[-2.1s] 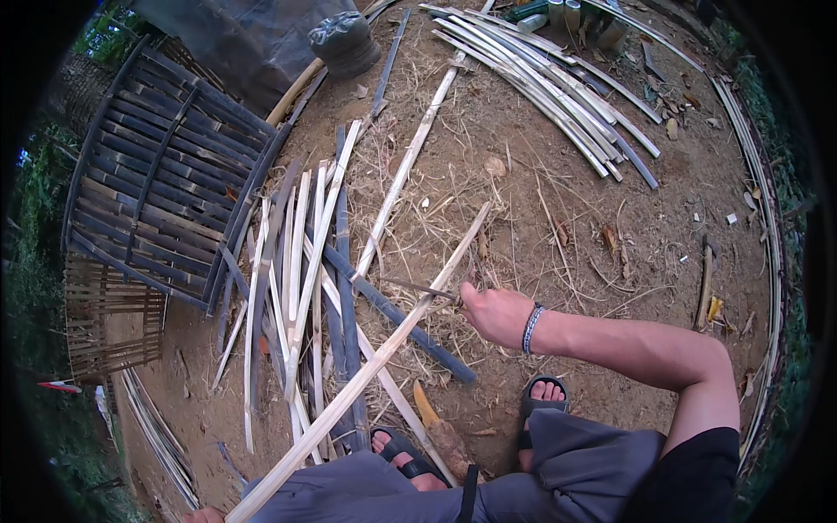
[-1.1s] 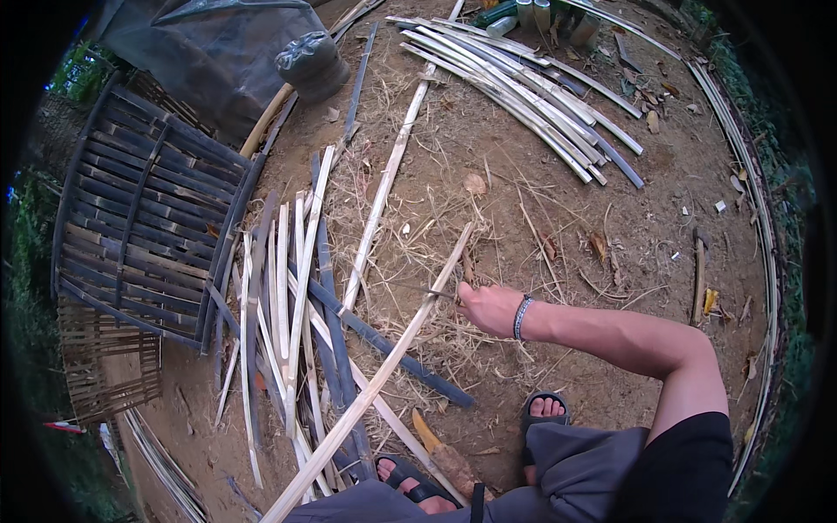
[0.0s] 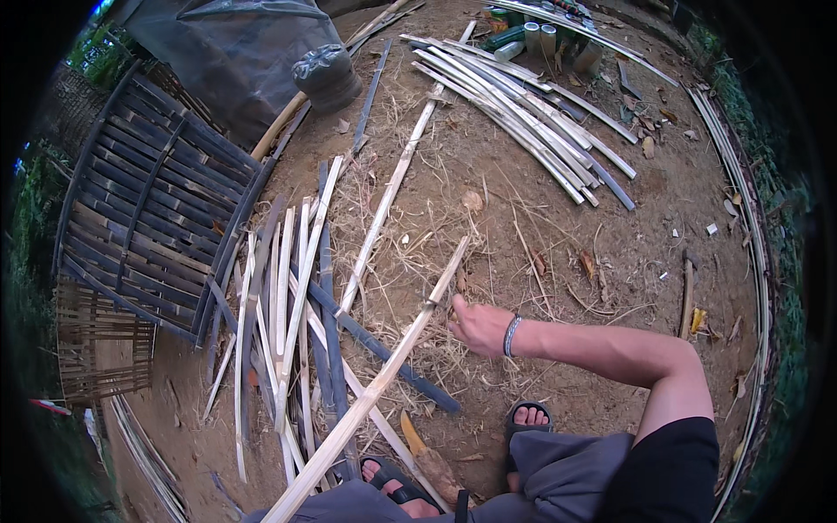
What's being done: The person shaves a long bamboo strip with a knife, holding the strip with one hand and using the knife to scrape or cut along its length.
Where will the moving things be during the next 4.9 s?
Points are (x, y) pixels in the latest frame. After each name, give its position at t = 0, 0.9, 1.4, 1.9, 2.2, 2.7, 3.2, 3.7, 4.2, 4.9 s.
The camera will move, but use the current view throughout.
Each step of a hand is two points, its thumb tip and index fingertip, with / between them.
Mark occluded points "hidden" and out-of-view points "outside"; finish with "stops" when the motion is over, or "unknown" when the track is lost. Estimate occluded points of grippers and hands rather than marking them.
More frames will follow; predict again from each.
long bamboo strip: (379, 383) (378, 409) (381, 410) (385, 413) (386, 409) (391, 395) (393, 379) (394, 368) (389, 379) (343, 429)
knife with yellow handle: (442, 307) (435, 339) (424, 342) (453, 307) (450, 307) (450, 291) (457, 285) (470, 260) (467, 266) (404, 369)
right hand: (457, 325)/(466, 315) (456, 354)/(465, 345) (454, 350)/(461, 339) (477, 323)/(475, 315) (474, 313)/(473, 308) (475, 294)/(475, 291) (485, 289)/(482, 283) (487, 272)/(486, 264) (480, 273)/(485, 266) (419, 392)/(439, 379)

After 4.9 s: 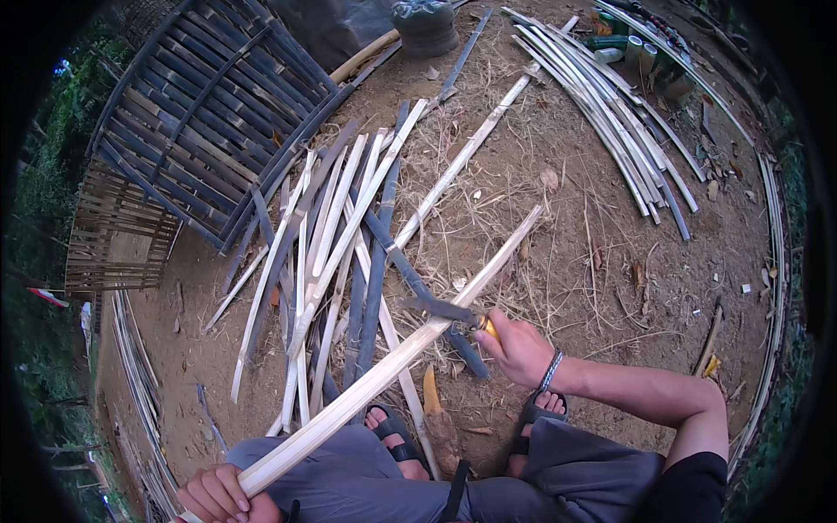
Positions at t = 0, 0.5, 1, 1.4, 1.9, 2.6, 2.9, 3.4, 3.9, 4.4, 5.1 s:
long bamboo strip: (395, 362) (410, 352) (408, 354) (407, 359) (412, 358) (414, 352) (412, 350) (413, 351) (415, 349) (413, 343) (414, 329)
knife with yellow handle: (464, 315) (458, 327) (437, 360) (447, 349) (436, 369) (456, 332) (462, 323) (455, 333) (441, 358) (469, 319) (450, 359)
left hand: (178, 520)/outside outside (174, 520)/outside outside outside outside outside outside outside (175, 516)/outside (176, 503)/(219, 516)
right hand: (475, 342)/(494, 335) (478, 335)/(495, 338) (458, 363)/(478, 367) (460, 362)/(479, 369) (460, 366)/(478, 366) (466, 350)/(483, 353) (471, 340)/(486, 347) (470, 345)/(484, 347) (466, 352)/(481, 349) (477, 336)/(490, 335) (468, 359)/(485, 356)

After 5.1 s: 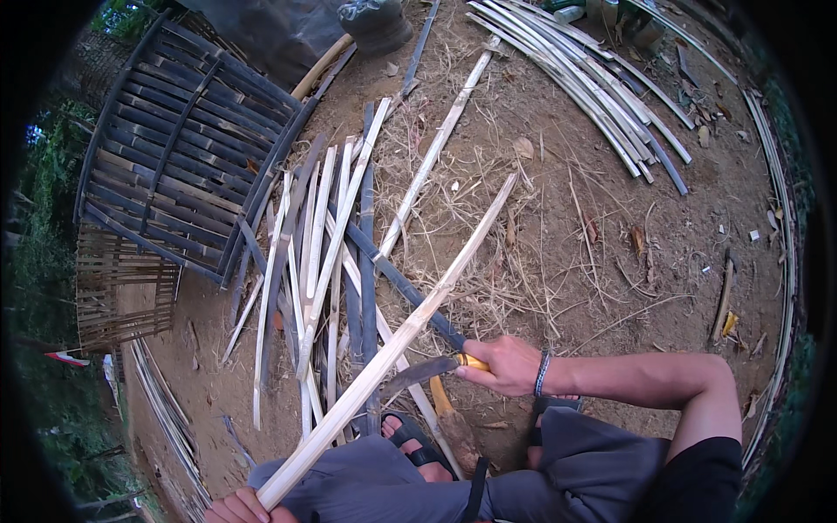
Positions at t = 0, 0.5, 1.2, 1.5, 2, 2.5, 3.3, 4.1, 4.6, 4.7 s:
long bamboo strip: (398, 344) (400, 354) (399, 356) (399, 354) (400, 341) (401, 332) (406, 324) (411, 315) (381, 352) (314, 411)
knife with yellow handle: (445, 365) (438, 346) (463, 297) (462, 295) (474, 268) (459, 292) (499, 224) (513, 211) (515, 202) (504, 204)
left hand: outside outside outside outside outside outside outside outside/(219, 520) outside outside/(223, 519)
right hand: (461, 363)/(481, 356) (451, 354)/(473, 355) (472, 314)/(495, 319) (472, 305)/(492, 313) (479, 290)/(499, 297) (477, 288)/(500, 298) (507, 234)/(524, 251) (505, 219)/(521, 237) (520, 212)/(535, 230) (509, 208)/(522, 231)

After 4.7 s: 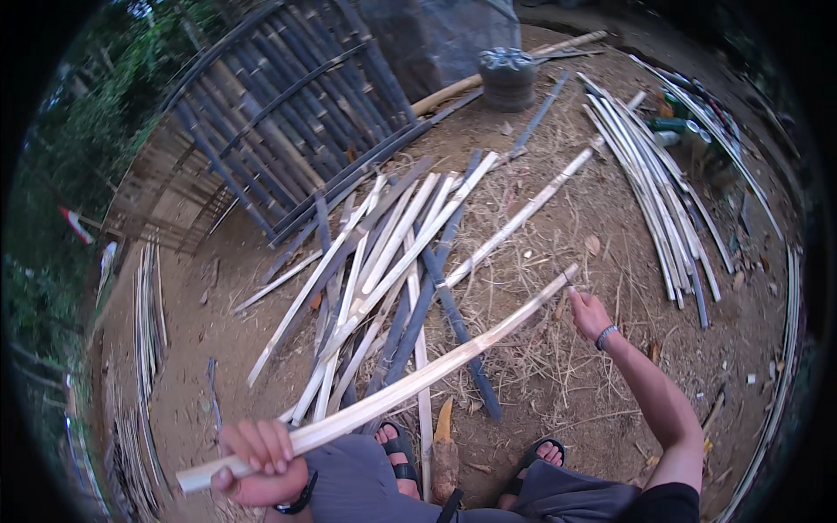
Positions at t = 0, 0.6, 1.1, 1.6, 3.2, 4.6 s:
long bamboo strip: (416, 382) (351, 384) (374, 377) (390, 382) (444, 391) (490, 381)
knife with yellow handle: (572, 288) (543, 291) (553, 286) (555, 294) (506, 367) (503, 362)
left hand: (221, 456)/(251, 453) (189, 437)/(234, 419) (239, 477)/(273, 433) (242, 495)/(276, 449) outside outside
right hand: (575, 292)/(576, 315) (532, 298)/(532, 309) (539, 291)/(540, 297) (537, 293)/(537, 304) (514, 379)/(527, 373) (513, 365)/(529, 386)

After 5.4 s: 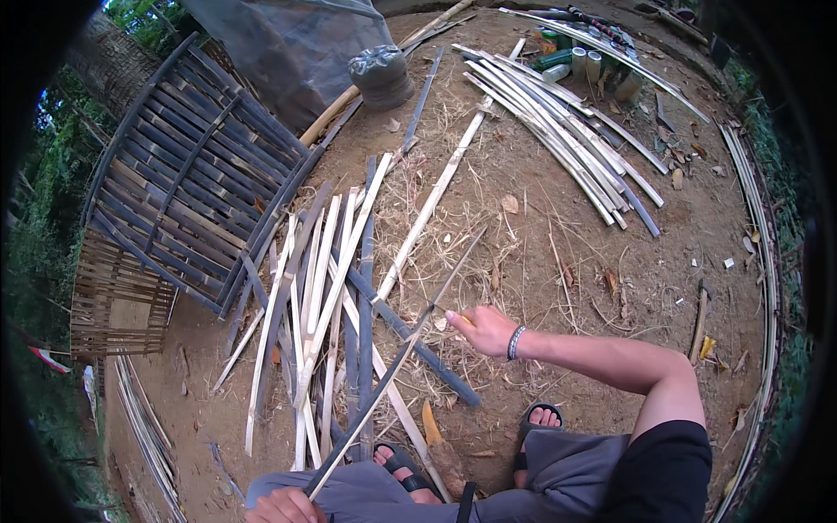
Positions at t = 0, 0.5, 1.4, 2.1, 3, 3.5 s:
long bamboo strip: (399, 360) (392, 359) (389, 382) (379, 393) (385, 391) (380, 385)
knife with yellow handle: (447, 314) (436, 325) (438, 357) (429, 352) (445, 327) (473, 285)
right hand: (443, 328)/(471, 345) (445, 326)/(471, 341) (444, 351)/(474, 364) (442, 339)/(470, 356) (450, 323)/(475, 339) (465, 296)/(488, 317)

